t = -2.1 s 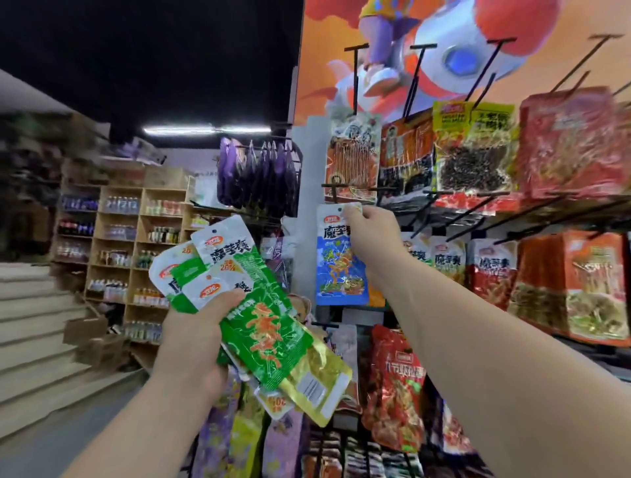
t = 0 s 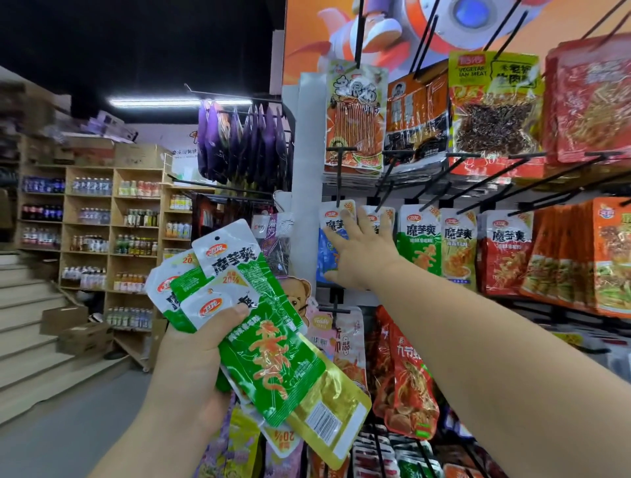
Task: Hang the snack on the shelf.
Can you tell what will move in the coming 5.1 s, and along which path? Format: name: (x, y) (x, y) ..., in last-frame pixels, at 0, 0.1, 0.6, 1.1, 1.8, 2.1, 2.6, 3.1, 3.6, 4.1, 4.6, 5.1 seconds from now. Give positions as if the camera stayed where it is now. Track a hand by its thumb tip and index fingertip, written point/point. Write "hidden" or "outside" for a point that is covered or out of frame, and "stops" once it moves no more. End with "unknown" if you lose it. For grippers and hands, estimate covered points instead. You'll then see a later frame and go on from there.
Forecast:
green konjac snack packet: (258, 350) (260, 350) outside outside outside outside outside (480, 307) (473, 237) (475, 239) (449, 239) (427, 248)
green konjac snack packet: (242, 262) (243, 262) (273, 424) outside outside outside outside (319, 326) (369, 273) (376, 274) (377, 280) (375, 284)
yellow konjac snack packet: (330, 409) (331, 414) outside hidden outside outside outside (346, 454) (386, 371) (382, 365) (378, 370) (374, 376)
green konjac snack packet: (189, 284) (189, 286) (210, 444) outside outside outside outside (254, 320) (315, 258) (327, 255) (330, 259) (328, 260)
bunch of assorted snack packets: (217, 306) (218, 308) outside outside outside outside outside (282, 343) (336, 281) (343, 277) (344, 283) (341, 283)
left hand: (247, 301)/(247, 291) (246, 304)/(244, 296) outside/(265, 453) outside outside outside outside (304, 336)/(294, 308) (361, 275)/(342, 251) (366, 276)/(349, 253) (366, 282)/(353, 256) (362, 285)/(342, 254)
right hand: (322, 267)/(327, 221) (323, 260)/(328, 221) outside/(300, 434) outside outside outside outside (449, 236)/(452, 256) (459, 180)/(484, 201) (456, 186)/(483, 204) (446, 194)/(450, 208) (427, 206)/(444, 209)

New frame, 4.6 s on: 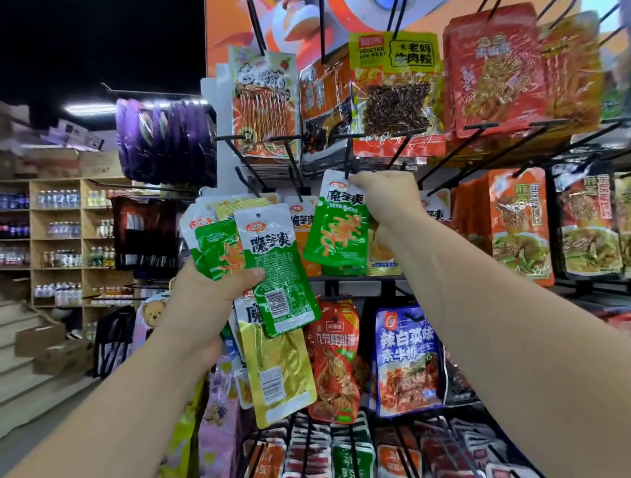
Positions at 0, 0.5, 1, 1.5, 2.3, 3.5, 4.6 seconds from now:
green konjac snack packet: (340, 222) (345, 233) (340, 235) (336, 245) (336, 245) hidden hidden
green konjac snack packet: (277, 269) (279, 272) (278, 272) (277, 273) (371, 250) (344, 218) (342, 234)
yellow konjac snack packet: (276, 360) (275, 366) (277, 362) (284, 370) (300, 342) (284, 338) (286, 341)
green konjac snack packet: (224, 251) (226, 253) (226, 252) (222, 255) (254, 244) stops
bunch of assorted snack packets: (242, 274) (243, 275) (243, 276) (240, 280) (258, 273) (252, 264) (254, 267)
left hand: (265, 271)/(251, 246) (263, 275)/(245, 245) (271, 274)/(246, 249) (264, 276)/(252, 249) (282, 260)/(263, 234) (273, 259)/(259, 233) (275, 260)/(263, 233)
right hand: (352, 178)/(355, 191) (349, 191)/(369, 194) (343, 260)/(331, 207) (296, 204)/(318, 239) (367, 210)/(360, 203) (353, 160)/(368, 172) (354, 209)/(372, 203)

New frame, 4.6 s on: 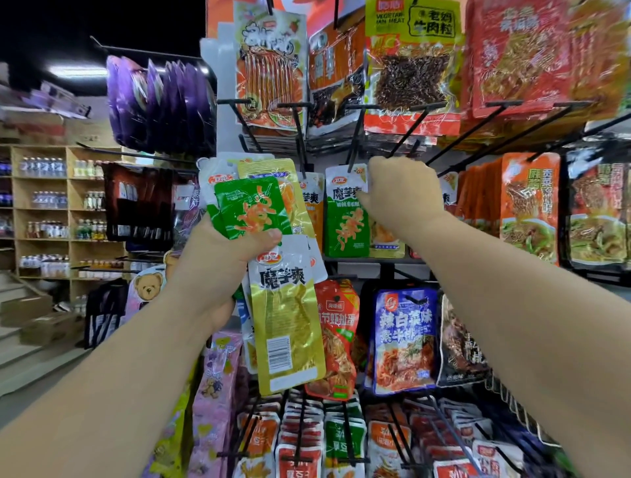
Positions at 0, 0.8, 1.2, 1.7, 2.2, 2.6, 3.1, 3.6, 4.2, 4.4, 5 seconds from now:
yellow konjac snack packet: (287, 317) (287, 318) (290, 367) (389, 328) (453, 151) (448, 199) (429, 195) (423, 204) (402, 210) (393, 210) (402, 209)
green konjac snack packet: (254, 215) (240, 220) (231, 262) (292, 256) (340, 215) (334, 218) (334, 220) (332, 222) (332, 221) (332, 219) (316, 220)
yellow konjac snack packet: (283, 187) (267, 187) (251, 215) (311, 205) (361, 169) (357, 176) (356, 180) (355, 181) (355, 181) (355, 179) (338, 178)
bunch of assorted snack packets: (256, 241) (245, 249) (238, 304) (299, 293) (340, 246) (336, 250) (337, 254) (335, 255) (334, 256) (334, 255) (325, 264)
left hand: (278, 235)/(267, 207) (268, 236)/(260, 212) (261, 275)/(249, 255) (315, 261)/(306, 243) (357, 211)/(346, 191) (350, 218)/(340, 202) (346, 224)/(342, 209) (346, 225)/(340, 207) (346, 224)/(340, 206) (346, 225)/(340, 207) (342, 226)/(335, 209)
right hand: (360, 187)/(380, 182) (314, 188)/(336, 217) (266, 339)/(294, 319) (366, 291)/(380, 291) (451, 166)/(462, 180) (442, 148)/(458, 180) (432, 139)/(451, 165) (422, 146)/(446, 176) (392, 228)/(382, 185) (381, 237)/(376, 193) (341, 221)/(355, 185)

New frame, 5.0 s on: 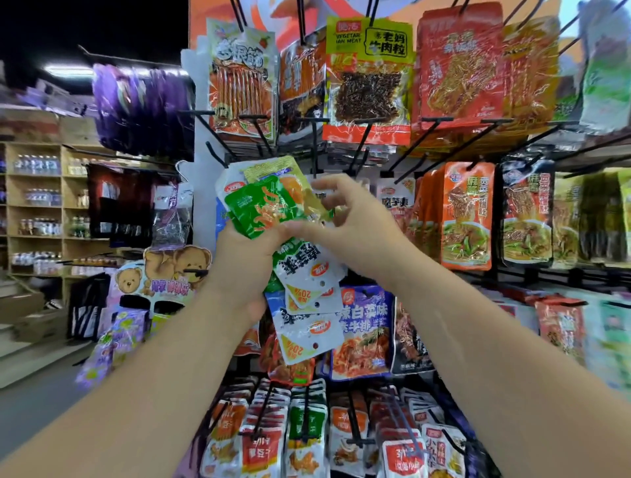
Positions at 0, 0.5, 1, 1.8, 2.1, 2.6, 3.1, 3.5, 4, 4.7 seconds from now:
green konjac snack packet: (271, 219) (258, 218) (251, 223) (259, 223) (274, 229) (271, 233) (340, 240) (382, 235) (318, 201) (314, 197)
yellow konjac snack packet: (291, 182) (223, 163) (216, 165) (218, 161) (226, 190) (226, 185) (222, 217) (230, 206) stops
bunch of assorted snack packets: (279, 258) (236, 262) (222, 270) (216, 266) (217, 267) (216, 264) (195, 255) (202, 243) stops
left hand: (293, 225)/(290, 210) (259, 228)/(252, 210) (251, 248)/(240, 218) (246, 252)/(239, 219) (243, 249)/(236, 221) (238, 248)/(227, 221) (214, 241)/(195, 217) (223, 229)/(207, 205) (222, 232)/(211, 206) (224, 234)/(211, 207)
right hand: (286, 220)/(305, 189) (269, 238)/(284, 201) (258, 244)/(288, 232) (273, 250)/(287, 256) (284, 250)/(288, 260) (281, 253)/(299, 266) (349, 219)/(367, 212) (377, 179)/(374, 195) (329, 143)/(343, 167) (328, 139)/(336, 165)

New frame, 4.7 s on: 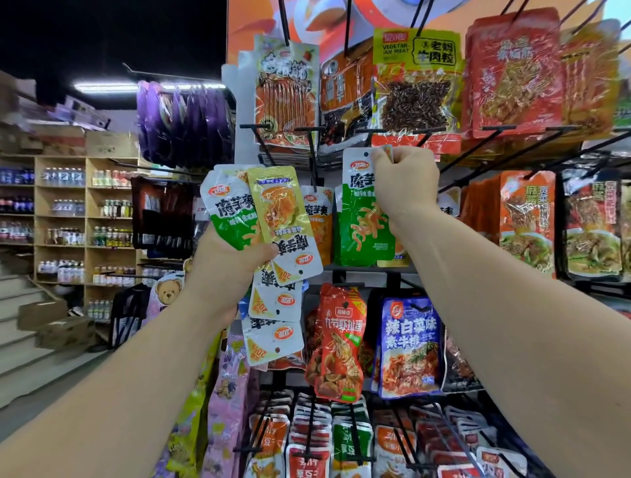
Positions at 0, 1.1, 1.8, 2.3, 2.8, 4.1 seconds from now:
green konjac snack packet: (366, 209) (357, 220) (355, 220) (355, 226) (367, 211) (367, 211)
yellow konjac snack packet: (284, 224) (282, 226) (283, 227) (283, 226) (281, 222) (389, 322)
yellow konjac snack packet: (276, 299) (274, 301) (273, 302) (274, 301) (276, 300) (353, 287)
bunch of assorted snack packets: (254, 258) (251, 261) (252, 260) (251, 260) (250, 260) (324, 292)
left hand: (276, 248)/(265, 220) (274, 250)/(262, 219) (273, 251)/(265, 221) (274, 248)/(263, 218) (271, 248)/(261, 218) (354, 291)/(347, 258)
right hand: (379, 150)/(391, 176) (371, 191)/(377, 190) (357, 243)/(347, 187) (386, 223)/(349, 200) (342, 196)/(340, 202) (379, 319)/(422, 286)

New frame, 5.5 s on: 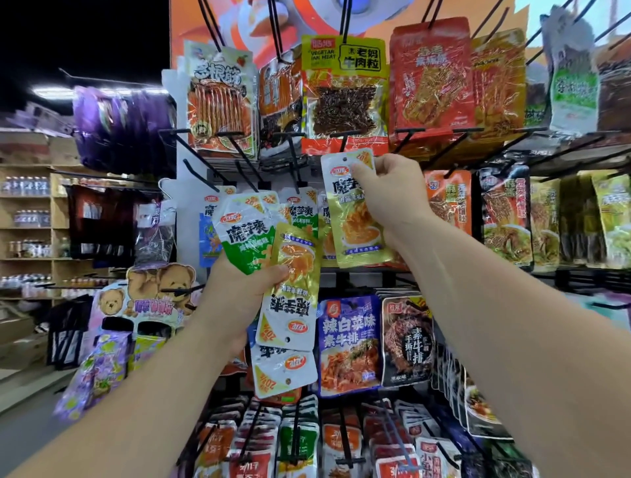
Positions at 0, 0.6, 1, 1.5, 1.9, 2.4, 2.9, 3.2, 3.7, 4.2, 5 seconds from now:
yellow konjac snack packet: (356, 209) (346, 208) (343, 201) (354, 207) (348, 215) (335, 223) (329, 226) (331, 206) stops
yellow konjac snack packet: (291, 288) (291, 289) (292, 289) (292, 292) (293, 290) (291, 291) (293, 291) (293, 286) (293, 301) (320, 271) (368, 270)
bunch of assorted snack packets: (260, 271) (260, 270) (260, 270) (259, 271) (258, 272) (256, 271) (257, 271) (255, 267) (254, 275) (248, 323) (261, 279)
left hand: (286, 270)/(276, 246) (286, 272)/(280, 250) (286, 271)/(279, 247) (285, 272)/(278, 245) (286, 272)/(279, 246) (286, 272)/(280, 247) (285, 272)/(278, 248) (285, 269)/(278, 246) (286, 279)/(280, 245) (265, 289)/(259, 279) (279, 243)/(260, 237)
right hand: (354, 162)/(361, 179) (357, 164)/(377, 177) (349, 149)/(373, 170) (355, 154)/(383, 175) (352, 161)/(376, 182) (337, 231)/(341, 192) (322, 248)/(319, 211) (309, 214)/(312, 208) (291, 304)/(300, 252) (319, 264)/(346, 253) (348, 212)/(364, 235)

